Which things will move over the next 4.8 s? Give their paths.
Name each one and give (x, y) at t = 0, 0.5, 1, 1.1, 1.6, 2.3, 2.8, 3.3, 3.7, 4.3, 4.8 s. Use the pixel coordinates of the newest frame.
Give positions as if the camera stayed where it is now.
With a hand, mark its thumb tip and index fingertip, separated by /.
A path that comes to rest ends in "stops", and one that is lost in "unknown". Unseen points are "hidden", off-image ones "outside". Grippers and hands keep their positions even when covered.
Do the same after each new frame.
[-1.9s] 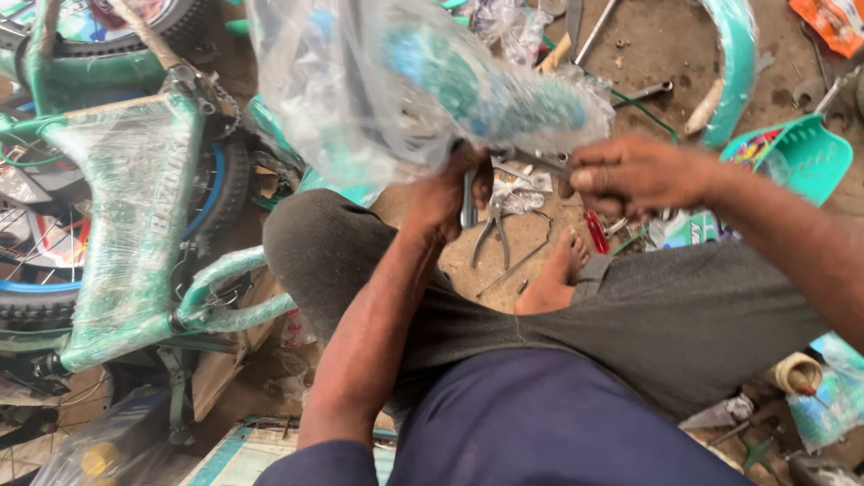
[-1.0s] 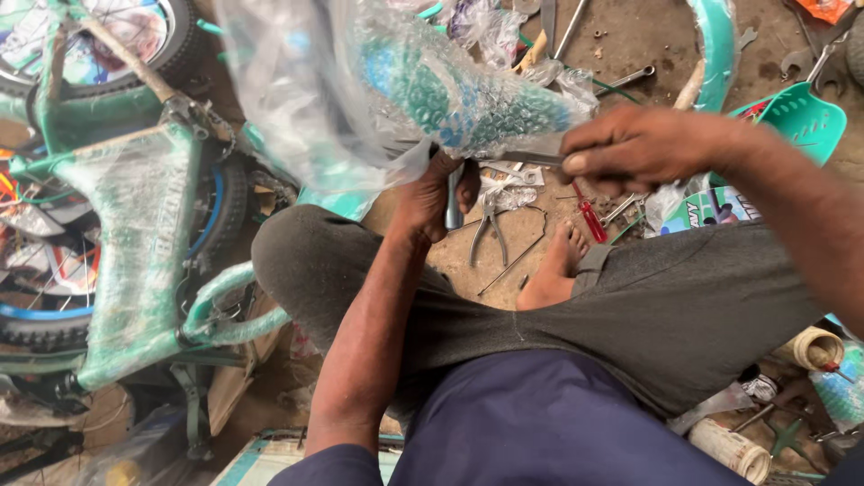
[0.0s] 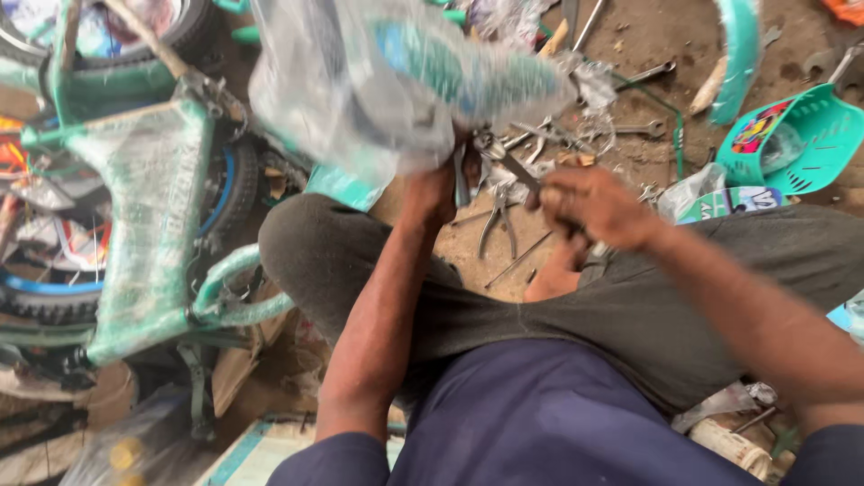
plastic-wrapped bicycle saddle with backrest: (405, 74) (383, 74) (457, 79) (490, 80) (427, 72) (428, 51) (404, 78) (370, 62) (380, 71) (374, 72) (348, 58)
small steel combination spanner: (527, 178) (522, 143) (475, 241) (481, 231) (527, 148) (561, 145) (496, 176) (558, 134) (524, 148) (516, 140) (449, 190)
left hand: (464, 133)/(468, 139) (455, 130)/(459, 140) (485, 133)/(482, 130) (477, 132)/(476, 130) (477, 132)/(477, 141) (499, 115)/(527, 125) (477, 127)/(483, 128) (468, 124)/(491, 126) (465, 132)/(485, 143) (458, 124)/(470, 128) (418, 118)/(426, 118)
right hand: (546, 197)/(536, 215) (548, 159)/(556, 178) (500, 187)/(487, 198) (499, 188)/(483, 204) (545, 165)/(551, 189) (574, 163)/(546, 160) (493, 173)/(478, 185) (566, 153)/(570, 178) (544, 158)/(569, 182) (523, 162)/(538, 185) (466, 181)/(442, 203)

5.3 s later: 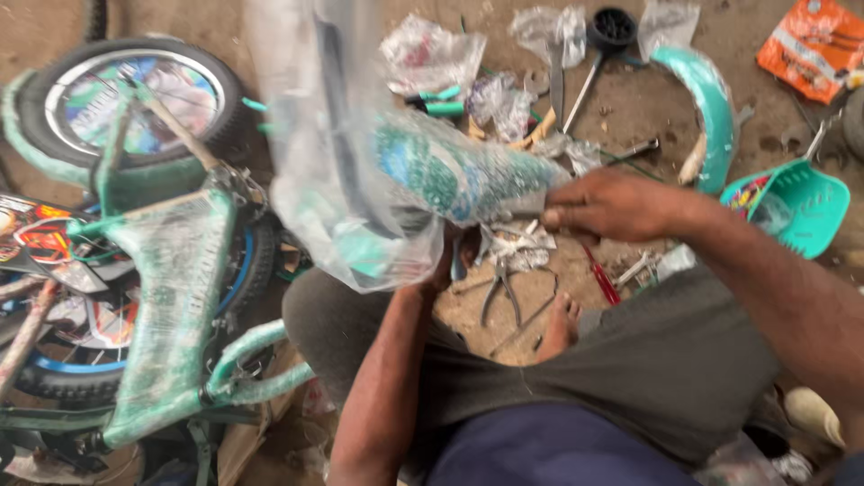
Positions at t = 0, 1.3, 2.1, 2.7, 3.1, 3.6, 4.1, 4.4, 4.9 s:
plastic-wrapped bicycle saddle with backrest: (398, 165) (430, 163) (404, 152) (385, 137) (408, 133) (412, 135) (343, 97) (455, 102) (545, 138)
small steel combination spanner: (532, 216) (534, 237) (540, 218) (468, 249) (520, 208) (527, 236) (467, 238) (518, 359) (580, 274)
left hand: (453, 211)/(465, 210) (462, 210)/(472, 203) (464, 197)/(479, 212) (455, 180)/(453, 188) (472, 186)/(477, 195) (482, 211)/(481, 212) (432, 173)/(439, 169) (501, 200)/(493, 211) (553, 234)/(545, 210)
right hand: (553, 221)/(571, 237) (539, 249)/(548, 262) (564, 230)/(579, 255) (475, 244)/(459, 259) (534, 216)/(547, 245) (544, 262)/(548, 281) (472, 246)/(458, 259) (512, 313)/(496, 326) (597, 212)/(594, 203)

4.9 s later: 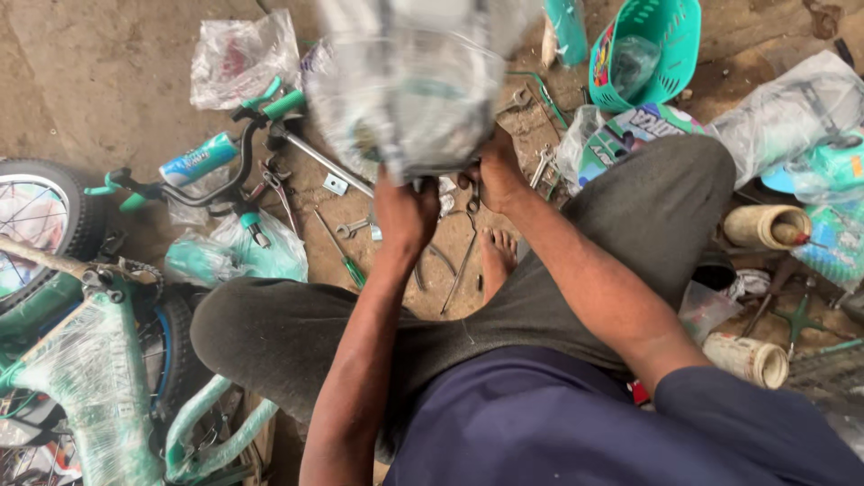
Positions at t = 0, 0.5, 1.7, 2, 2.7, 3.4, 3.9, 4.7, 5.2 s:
plastic-wrapped bicycle saddle with backrest: (412, 88) hidden hidden outside stops
teal plastic bicycle basket: (645, 51) (645, 51) (622, 48) (534, 65) (534, 73) stops
small clear bag of hardware: (633, 63) (633, 63) (610, 57) (528, 80) (400, 170) (327, 217) stops
flat metal bracket: hidden hidden hidden (529, 45) (435, 108) (506, 165) (508, 161) (508, 161) hidden
teal mudguard in plastic sleeve: (567, 27) (567, 27) (567, 27) hidden hidden hidden hidden (371, 73) (340, 150)
left hand: (432, 171)/(414, 153) (433, 169)/(414, 149) (372, 163)/(348, 152) (361, 155)/(344, 148) (391, 170)/(379, 165) (378, 181)/(358, 179) (408, 168)/(393, 162) (379, 143)/(365, 137) (335, 163)/(334, 150)
right hand: (457, 132)/(455, 125) (723, 9)/(715, 12) (613, 74)/(626, 61) (543, 70)/(548, 60) (453, 135)/(455, 140) (439, 162)/(442, 160) unknown

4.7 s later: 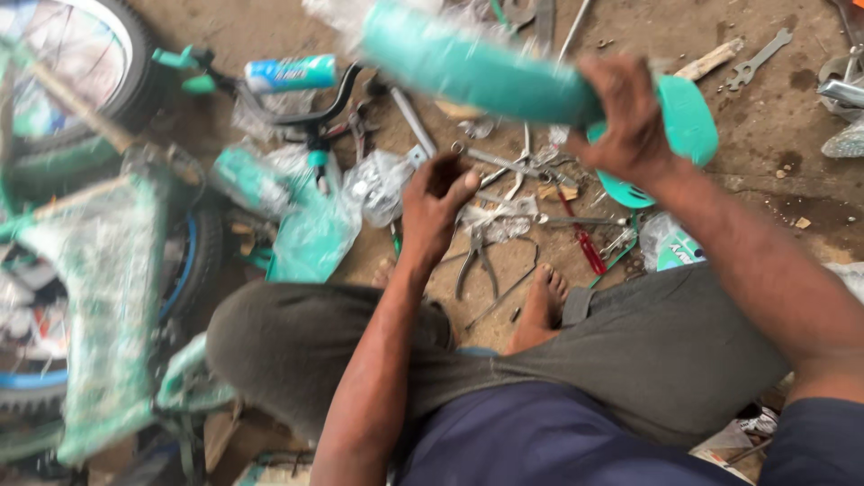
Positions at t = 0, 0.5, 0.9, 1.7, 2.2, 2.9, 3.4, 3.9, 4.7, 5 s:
teal mudguard in plastic sleeve: (493, 78) (433, 163) (387, 143) (341, 137) (350, 133) (348, 126) (427, 71) (491, 181) (466, 214) (466, 219)
large open-ended spanner: hidden hidden hidden hidden (490, 62) (494, 72) (504, 130) (571, 244) (674, 275) (610, 237)
crumpled clear plastic bag with purple print: (474, 62) (474, 62) (474, 62) (470, 45) (450, 38) (450, 38) (450, 38) (450, 38) hidden hidden
left hand: (475, 180)/(460, 158) (426, 200)/(429, 179) (430, 197)/(423, 186) (343, 149)/(368, 156) (342, 150)/(370, 158) (319, 158)/(330, 150) (411, 180)/(401, 164) (486, 221)/(471, 194) (459, 216)/(431, 213) (449, 201)/(442, 204)
right hand: (579, 121)/(596, 65) (521, 239)/(533, 188) (508, 201)/(510, 155) (464, 95)/(471, 74) (483, 45)/(511, 24) (484, 78)/(490, 71) (503, 122)/(479, 118) (578, 169)/(580, 164) (648, 287)/(658, 255) (599, 236)/(577, 221)

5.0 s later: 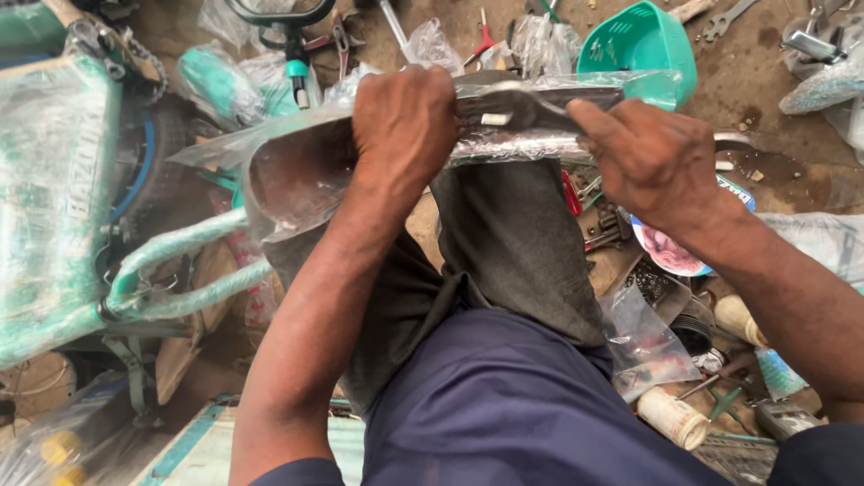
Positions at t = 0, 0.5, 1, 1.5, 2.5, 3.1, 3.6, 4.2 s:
teal mudguard in plastic sleeve: (452, 128) (454, 114) (459, 112) (464, 108) (457, 105) (460, 106) (466, 107) (471, 105)
large open-ended spanner: (607, 124) (609, 138) (610, 134) (615, 129) (649, 89) (633, 104) (624, 109) (619, 114)
left hand: (440, 90)/(432, 92) (446, 89)/(438, 92) (440, 92)/(433, 91) (438, 80)/(434, 90) (430, 73)/(422, 85) (433, 76)/(422, 97) (430, 71)/(422, 89) (444, 78)/(439, 86)
right hand: (595, 127)/(577, 102) (603, 141)/(590, 126) (607, 141)/(584, 119) (613, 136)/(588, 110) (627, 101)/(610, 84) (600, 140)/(599, 88) (610, 97)/(588, 97) (605, 111)/(587, 105)

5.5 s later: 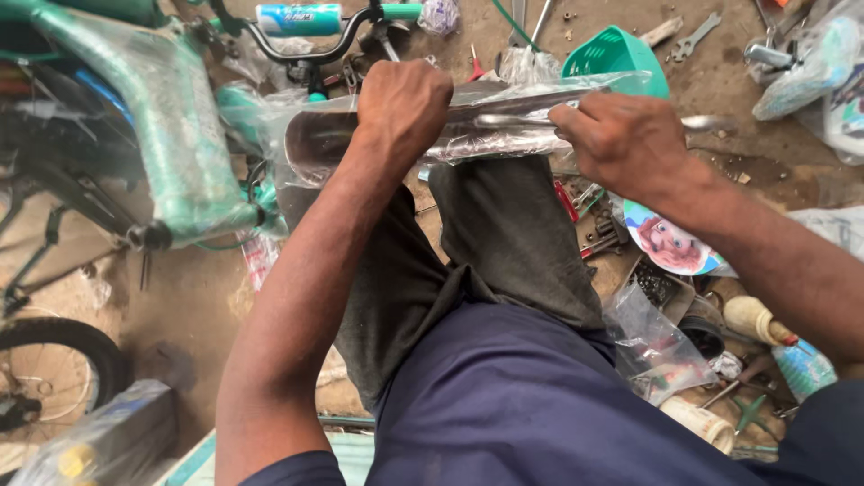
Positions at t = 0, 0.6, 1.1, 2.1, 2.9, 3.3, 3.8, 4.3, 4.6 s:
teal mudguard in plastic sleeve: (462, 124) (481, 141) (497, 125) (488, 107) outside (442, 15) outside hidden hidden
large open-ended spanner: (601, 124) (537, 148) (538, 144) (537, 135) (519, 43) outside (392, 59) (457, 12) (445, 25)
teal plastic-wrapped bicycle frame: (173, 121) (173, 121) (155, 145) (226, 96) (281, 48) (323, 22) (305, 3) outside (334, 6)
dark green bicycle with rear carrier: (67, 223) (67, 223) (67, 223) (67, 223) (67, 223) (67, 223) (67, 223) outside outside
left hand: (431, 88)/(428, 99) (206, 297)/(212, 271) (175, 214)/(127, 209) (267, 141)/(229, 132) (317, 68)/(285, 66) (347, 15)/(325, 25) (295, 81)/(278, 61) (94, 148)/(50, 139) (60, 130)/(54, 134)
right hand: (575, 129)/(565, 120) (517, 166)/(522, 126) (516, 163)/(527, 129) (510, 154)/(525, 129) (554, 83)/(562, 85) (498, 27)/(504, 19) (360, 65)/(372, 36) (419, 43)/(446, 25) (416, 56)/(437, 27)

